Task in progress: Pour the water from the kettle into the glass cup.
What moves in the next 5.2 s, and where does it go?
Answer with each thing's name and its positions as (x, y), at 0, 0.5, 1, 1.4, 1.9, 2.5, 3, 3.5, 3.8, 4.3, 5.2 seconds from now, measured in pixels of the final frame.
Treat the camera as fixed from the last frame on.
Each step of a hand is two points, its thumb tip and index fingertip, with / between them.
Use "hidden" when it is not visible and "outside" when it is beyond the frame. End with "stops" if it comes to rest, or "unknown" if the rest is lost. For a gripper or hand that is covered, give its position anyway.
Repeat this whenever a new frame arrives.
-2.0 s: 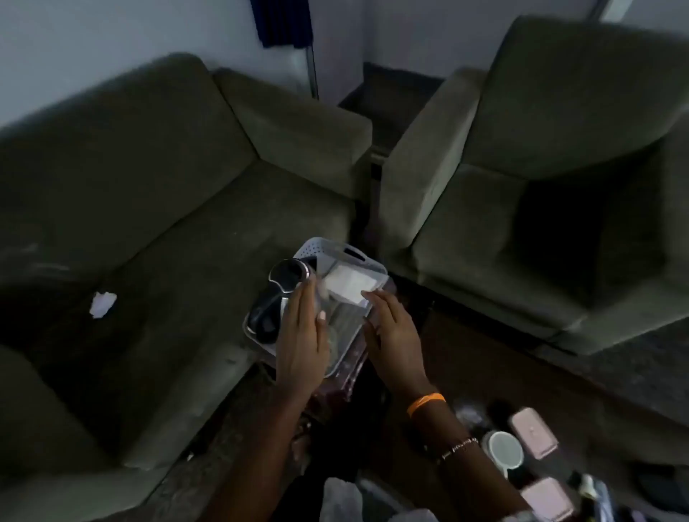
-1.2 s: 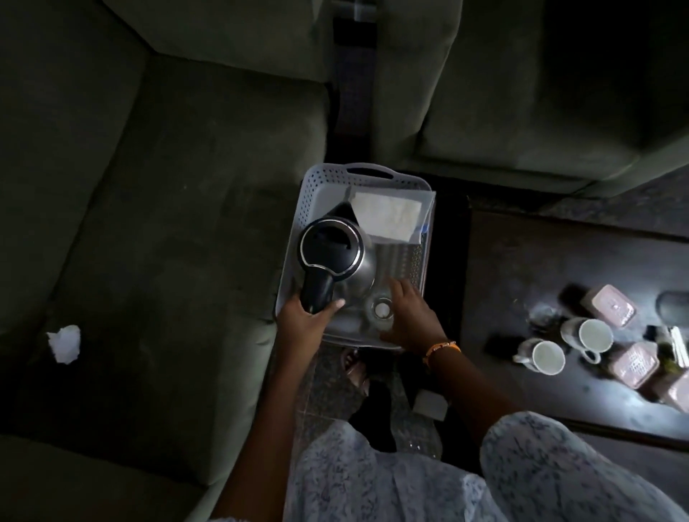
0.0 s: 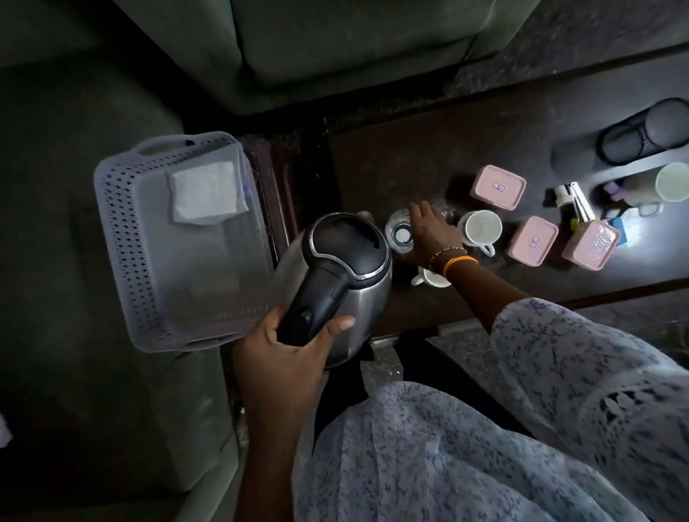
steel electric kettle with black lid: (334, 282) (379, 285) (393, 288) (393, 286) (386, 277) (377, 276) stops
left hand: (357, 324)/(321, 322) (387, 309)/(382, 318) (408, 284)/(394, 297) (412, 280)/(392, 290) (411, 267)/(392, 278) (404, 262)/(387, 272) (405, 260)/(376, 266) (408, 261)/(376, 267) (409, 263)/(378, 270) (410, 261)/(381, 267) (411, 261)/(383, 263)
right hand: (399, 256)/(412, 207) (433, 261)/(433, 213) stops

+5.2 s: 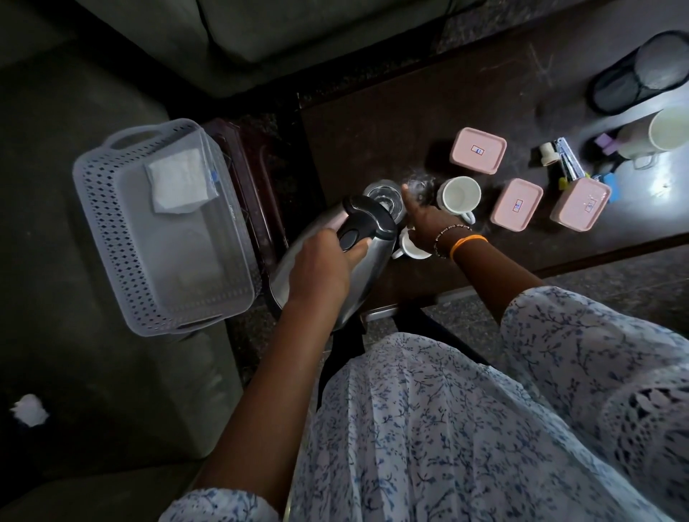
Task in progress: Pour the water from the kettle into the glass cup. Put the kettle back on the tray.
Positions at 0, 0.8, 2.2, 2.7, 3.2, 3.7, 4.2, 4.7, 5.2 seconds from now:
steel electric kettle with black lid: (338, 256) (337, 256) (338, 253) (338, 252) (337, 253) (344, 257) (292, 254) (138, 261) (156, 251)
left hand: (367, 235)/(346, 238) (368, 233)/(347, 242) (373, 230)/(350, 234) (373, 229)/(348, 234) (370, 229)/(347, 236) (355, 273)/(330, 268) (265, 329)/(236, 309) (79, 360)/(72, 346) (121, 320)/(108, 320)
right hand: (414, 229)/(406, 184) (415, 228)/(406, 183) (415, 227)/(407, 182) (415, 228)/(407, 182) (416, 228)/(408, 183) (415, 228)/(408, 182) (348, 236)/(341, 232) (248, 260)/(242, 246) (244, 260)/(249, 247)

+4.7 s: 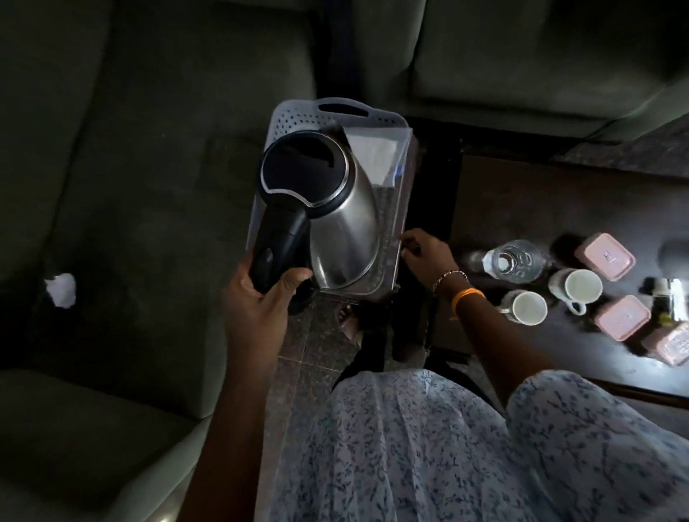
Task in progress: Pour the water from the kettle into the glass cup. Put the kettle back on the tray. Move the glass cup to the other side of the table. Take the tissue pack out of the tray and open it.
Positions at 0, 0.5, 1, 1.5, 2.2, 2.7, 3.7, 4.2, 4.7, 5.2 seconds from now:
steel electric kettle with black lid: (321, 207) (297, 204) (296, 212) stops
clear glass cup: (515, 262) (515, 262) (515, 262) (515, 262) (515, 262) (510, 261) (650, 218) (651, 242) (658, 242) (658, 242)
left hand: (308, 266)/(285, 251) (283, 249)/(259, 244) (286, 226)/(288, 221) (351, 254)/(357, 250) (377, 248)/(384, 246) (492, 279)/(500, 282) (614, 265)/(617, 266) (620, 263)/(624, 266) (496, 230)/(511, 228) (355, 240)/(360, 237)
right hand: (405, 252)/(400, 238) (386, 250)/(391, 242) (374, 224)/(374, 212) (361, 189)/(373, 169) (399, 206)/(395, 199) (506, 290)/(528, 249) (648, 234)/(684, 197) (647, 256)/(688, 222) (523, 222)/(512, 211) (357, 206)/(364, 187)

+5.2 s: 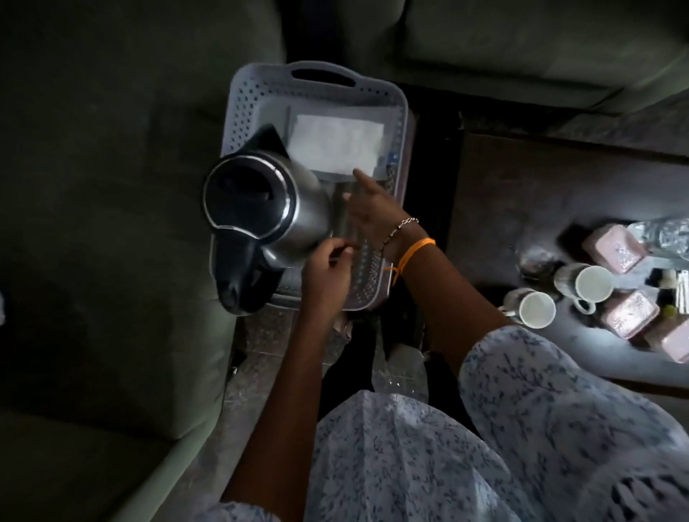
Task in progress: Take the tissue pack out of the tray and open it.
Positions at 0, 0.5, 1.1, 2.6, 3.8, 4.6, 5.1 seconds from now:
clear zip bag of tissues: (340, 143) (344, 114) (591, 247) outside outside (677, 306) outside
left hand: (346, 249)/(352, 244) (352, 247)/(360, 240) (602, 306)/(606, 240) (632, 329)/(628, 304) (686, 333)/(678, 311) (626, 313)/(593, 285) outside
right hand: (346, 205)/(353, 178) (375, 184)/(377, 155) (683, 262)/(685, 247) outside outside outside outside

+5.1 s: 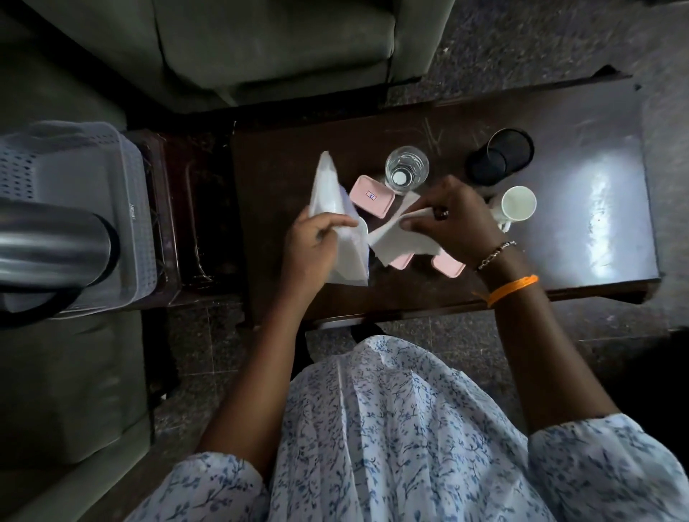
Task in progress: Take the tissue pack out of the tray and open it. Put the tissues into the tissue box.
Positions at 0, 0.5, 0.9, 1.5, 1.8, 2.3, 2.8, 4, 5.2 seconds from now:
clear zip bag of tissues: (338, 224) (390, 247) (413, 247) (414, 237) (403, 221) (386, 245) (341, 272) (299, 203) (299, 203)
folded white tissue: (401, 231) (398, 209) (486, 178) (506, 144) (507, 152) (507, 152) (507, 152) (507, 152) (448, 159)
black mesh holder: (502, 156) (502, 156) (502, 156) (502, 156) (502, 156) (502, 156) (502, 156) (502, 156) (451, 162)
left hand: (332, 230)/(358, 218) (387, 212)/(389, 216) (411, 205)/(426, 213) (412, 203)/(420, 202) (396, 214)/(401, 198) (293, 230)/(293, 224) (283, 265)/(288, 236) (313, 224)/(322, 219) (403, 195)/(398, 167)
right hand: (401, 222)/(401, 211) (412, 211)/(423, 192) (499, 194)/(500, 177) (508, 150)/(501, 153) (507, 189)/(509, 190) (412, 241)/(443, 224) (367, 265)/(374, 236) (371, 188)/(369, 180) (437, 182)/(464, 136)

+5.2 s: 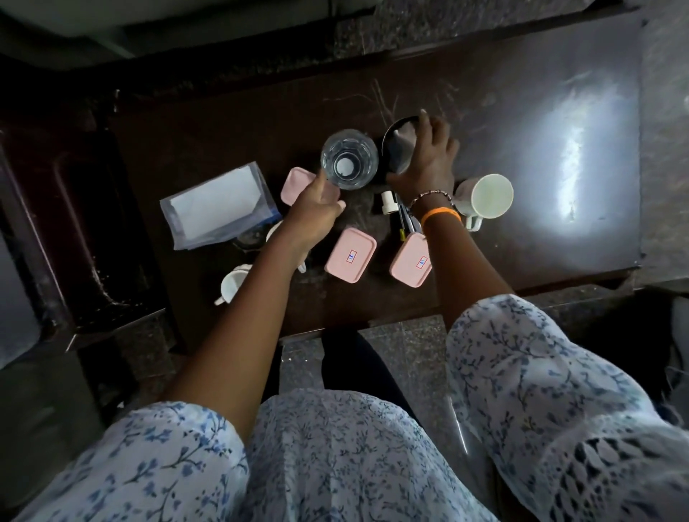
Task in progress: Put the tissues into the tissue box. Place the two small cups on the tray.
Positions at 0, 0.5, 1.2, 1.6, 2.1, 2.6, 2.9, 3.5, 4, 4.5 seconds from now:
small white cup with scalloped rim: (236, 285) (236, 285) (236, 285) (236, 285) (129, 320) outside outside outside outside hidden
small white cup with side pattern: (278, 235) (278, 235) (278, 235) (284, 246) (180, 280) outside outside outside outside hidden
left hand: (343, 205)/(337, 162) (295, 239)/(305, 231) (257, 312)/(239, 317) (236, 314)/(216, 296) (140, 339)/(139, 364) outside outside outside (214, 305)/(220, 309) (329, 260)/(332, 255)
right hand: (391, 175)/(424, 112) (381, 204)/(403, 175) (294, 279)/(298, 275) (289, 275)/(298, 273) (209, 292)/(193, 314) outside outside outside (275, 291)/(270, 286) (419, 275)/(421, 280)

